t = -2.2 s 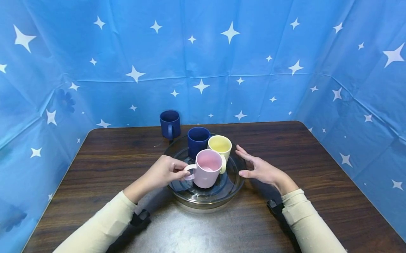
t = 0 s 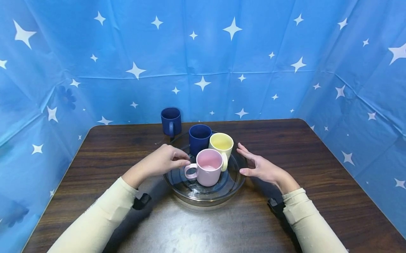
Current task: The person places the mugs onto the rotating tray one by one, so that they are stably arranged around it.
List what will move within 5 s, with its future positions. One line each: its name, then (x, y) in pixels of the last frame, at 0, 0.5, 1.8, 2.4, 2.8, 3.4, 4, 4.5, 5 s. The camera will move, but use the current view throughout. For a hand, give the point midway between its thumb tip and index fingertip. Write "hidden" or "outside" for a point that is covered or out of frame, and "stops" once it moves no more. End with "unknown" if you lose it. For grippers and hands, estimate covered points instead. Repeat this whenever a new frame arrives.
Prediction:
pink mug: (208, 167) (208, 167) (208, 167) (208, 167) (208, 167) (211, 167) (212, 166) (215, 164) (215, 161)
dark blue mug: (171, 122) (171, 122) (171, 121) (170, 121) (166, 122) (161, 121) (157, 122) (151, 125) (143, 126)
dark blue mug: (200, 139) (200, 139) (200, 139) (200, 139) (200, 139) (194, 141) (190, 143) (182, 147) (177, 151)
left hand: (187, 160) (170, 138) (172, 131) (169, 131) (164, 130) (157, 130) (151, 132) (143, 136) (136, 138)

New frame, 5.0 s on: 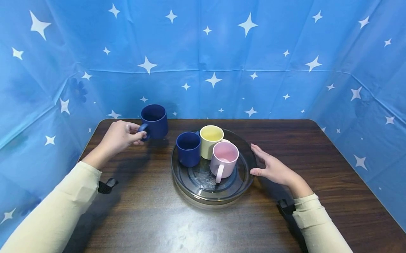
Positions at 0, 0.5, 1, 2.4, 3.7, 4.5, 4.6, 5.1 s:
dark blue mug: (154, 122) (153, 123) (153, 123) (169, 135) (199, 156) (206, 166) (206, 168) (209, 169)
left hand: (146, 134) (143, 136) (141, 137) (151, 148) (175, 165) (183, 172) stops

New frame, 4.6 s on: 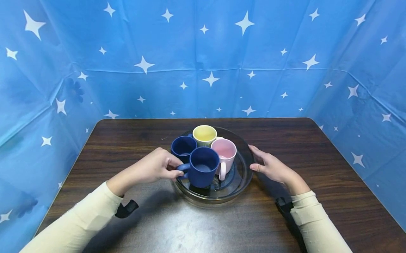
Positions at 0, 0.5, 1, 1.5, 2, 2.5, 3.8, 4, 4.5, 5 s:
left hand: (180, 172) (182, 172) (184, 172) (185, 173) (182, 170) (183, 171) (181, 165) (176, 153) (176, 155) (176, 156)
right hand: (241, 153) (242, 153) (242, 152) (242, 152) (242, 152) (241, 152) (223, 154) (215, 161) (205, 176) (204, 170)

